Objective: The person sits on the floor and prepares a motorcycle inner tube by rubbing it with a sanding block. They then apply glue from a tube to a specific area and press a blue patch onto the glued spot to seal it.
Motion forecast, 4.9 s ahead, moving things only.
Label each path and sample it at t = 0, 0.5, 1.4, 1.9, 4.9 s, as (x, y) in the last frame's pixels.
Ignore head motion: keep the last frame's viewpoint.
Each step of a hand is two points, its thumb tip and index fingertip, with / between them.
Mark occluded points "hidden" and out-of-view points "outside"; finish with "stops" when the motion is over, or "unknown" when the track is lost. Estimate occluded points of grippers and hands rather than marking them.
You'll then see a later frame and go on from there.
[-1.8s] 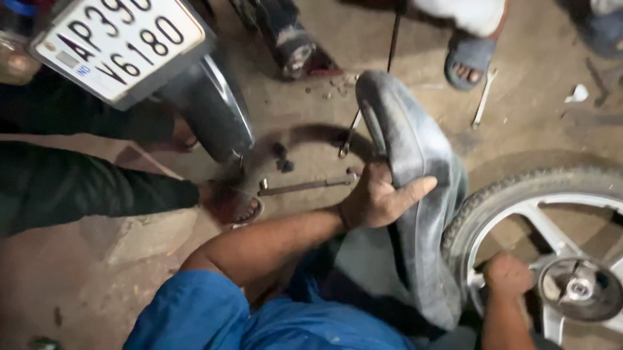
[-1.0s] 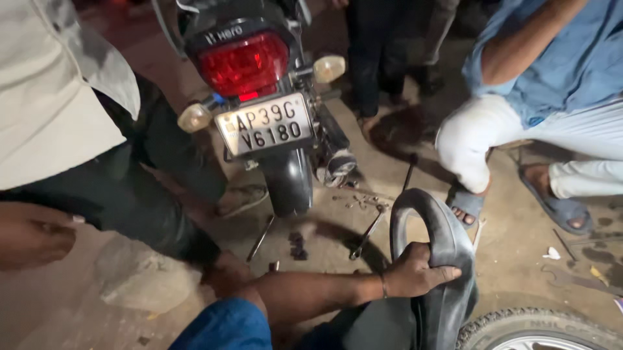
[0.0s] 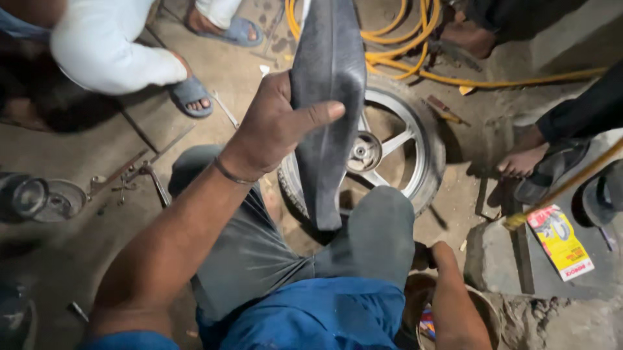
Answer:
gray rubber inner tube: (329, 97) (335, 125) (353, 125) (343, 116) (289, 174)
left hand: (334, 108)/(344, 95) (332, 112)/(345, 118) (350, 144)/(341, 134) (339, 108)/(333, 115) (291, 145)/(286, 146)
right hand: (427, 246)/(431, 255) (432, 245)/(438, 247) (368, 88)/(354, 94) (348, 108)/(346, 126) (412, 316)/(416, 309)

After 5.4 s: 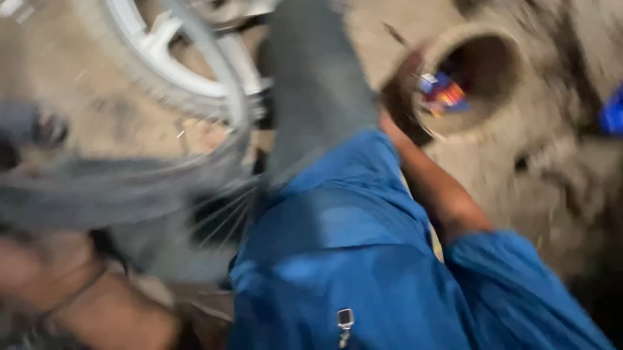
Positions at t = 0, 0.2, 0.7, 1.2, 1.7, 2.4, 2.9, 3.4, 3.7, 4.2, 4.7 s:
gray rubber inner tube: (97, 194) (19, 232) (7, 304) outside stops
wooden sanding block with reddish sandpaper: hidden hidden hidden (240, 170) (194, 181) (198, 186) (212, 175) (206, 181) (202, 180) (148, 202) (128, 245)
left hand: outside/(18, 190) (42, 237)/(25, 224) (58, 259)/(55, 283) (241, 250)/(199, 183) (197, 220)/(195, 179) (191, 211)/(183, 185) (183, 170)/(172, 157) (248, 225)/(158, 197) (250, 214)/(198, 173) (206, 261)/(153, 227) (199, 264)/(204, 247)
right hand: (366, 126)/(369, 105) (367, 134)/(368, 114) (402, 174)/(400, 155) (293, 164)/(286, 129) (232, 196)/(212, 163) (232, 204)/(220, 167) (238, 183)/(234, 145) (206, 174)/(208, 119) (169, 206)/(169, 130) (160, 208)/(132, 116) (100, 258)/(17, 253)

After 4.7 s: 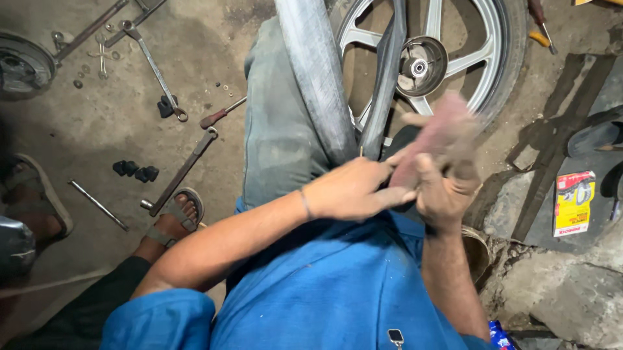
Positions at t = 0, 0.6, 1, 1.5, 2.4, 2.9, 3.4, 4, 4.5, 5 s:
gray rubber inner tube: (317, 68) (310, 67) (321, 62) (326, 60) (343, 62) (332, 23) (339, 58) (326, 22) (340, 54) (324, 26)
wooden sanding block with reddish sandpaper: (430, 144) (355, 87) (361, 82) (367, 75) (400, 12) (352, 114) (379, 42) (342, 90) (393, 37) (334, 115)
left hand: (408, 193)/(392, 184) (310, 67)/(296, 80) (320, 63)/(321, 65) (312, 56)/(325, 60) (345, 83)/(345, 65) (346, 86)/(345, 64) (341, 87)/(342, 71) (341, 90)/(340, 70) (340, 86)/(342, 70) (338, 87)/(336, 71)
right hand: (417, 131)/(468, 95) (327, 73)/(335, 76) (340, 59)/(346, 75) (344, 49)/(347, 71) (390, 2)/(397, 8) (369, 47)/(373, 34) (375, 19)/(389, 19) (361, 32)/(375, 21) (386, 11)/(387, 15) (374, 22)/(376, 18)

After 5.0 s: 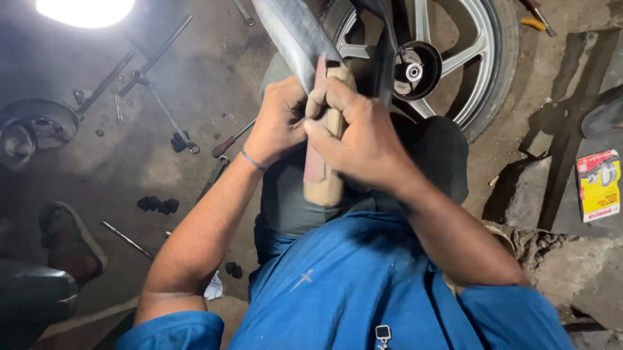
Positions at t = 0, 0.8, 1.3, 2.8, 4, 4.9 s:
gray rubber inner tube: (307, 53) (310, 51) (324, 75) (317, 57) (304, 48) (330, 88)
wooden sanding block with reddish sandpaper: (325, 136) (345, 80) (386, 49) (354, 129) (338, 83) hidden
right hand: (353, 44)/(355, 39) (346, 68)/(350, 54) (364, 28)/(372, 32) (354, 79)/(361, 76) (355, 32)/(362, 27) unknown

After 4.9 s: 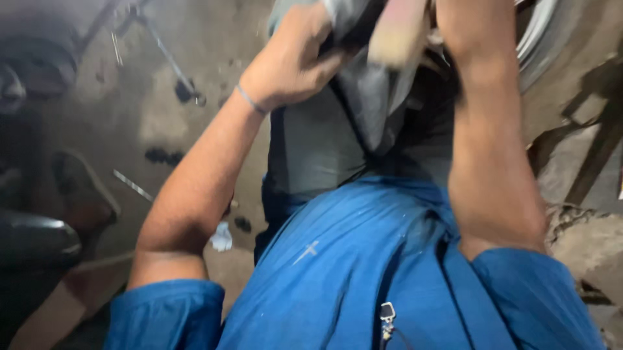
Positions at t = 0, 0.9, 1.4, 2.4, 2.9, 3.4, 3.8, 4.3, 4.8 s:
gray rubber inner tube: (358, 44) (341, 33) (336, 13) (327, 10) outside (344, 24) (344, 16) outside (341, 22)
wooden sanding block with reddish sandpaper: hidden (397, 2) (383, 45) (365, 59) (359, 24) outside (398, 11) (356, 54) outside
left hand: (347, 54)/(344, 37) (346, 76)/(346, 59) (346, 73)/(343, 54) (323, 41)/(323, 31) (338, 42)/(333, 33) (337, 51)/(346, 22) (334, 56)/(344, 22) (342, 50)/(344, 35) (329, 54)/(332, 48)

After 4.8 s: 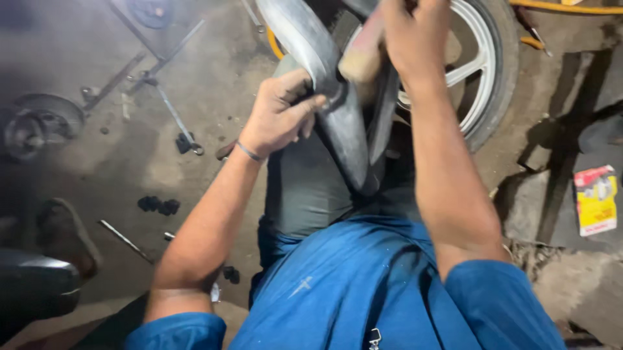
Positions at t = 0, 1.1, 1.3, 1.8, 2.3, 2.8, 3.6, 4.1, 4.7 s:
gray rubber inner tube: (326, 78) (324, 76) (313, 55) (329, 78) (328, 77) (323, 77) (308, 62) (330, 77) (313, 62)
wooden sanding block with reddish sandpaper: (370, 39) (366, 57) (340, 89) (372, 52) (367, 93) (359, 112) (331, 131) (367, 66) (345, 119)
left hand: (318, 103)/(321, 97) (317, 102)/(313, 97) (320, 107)/(320, 99) (319, 101)/(317, 99) (318, 96)/(323, 90) (327, 108)/(323, 100) (321, 99)/(323, 93) (329, 104)/(333, 94) (321, 112)/(319, 100)
right hand: (363, 9)/(374, 20) (361, 18)/(371, 27) (360, 28)/(363, 31) (364, 22)/(370, 28) (369, 54)/(373, 54) (355, 83)/(356, 80) (347, 77)/(350, 75) (361, 42)/(365, 45) (356, 67)/(359, 61)

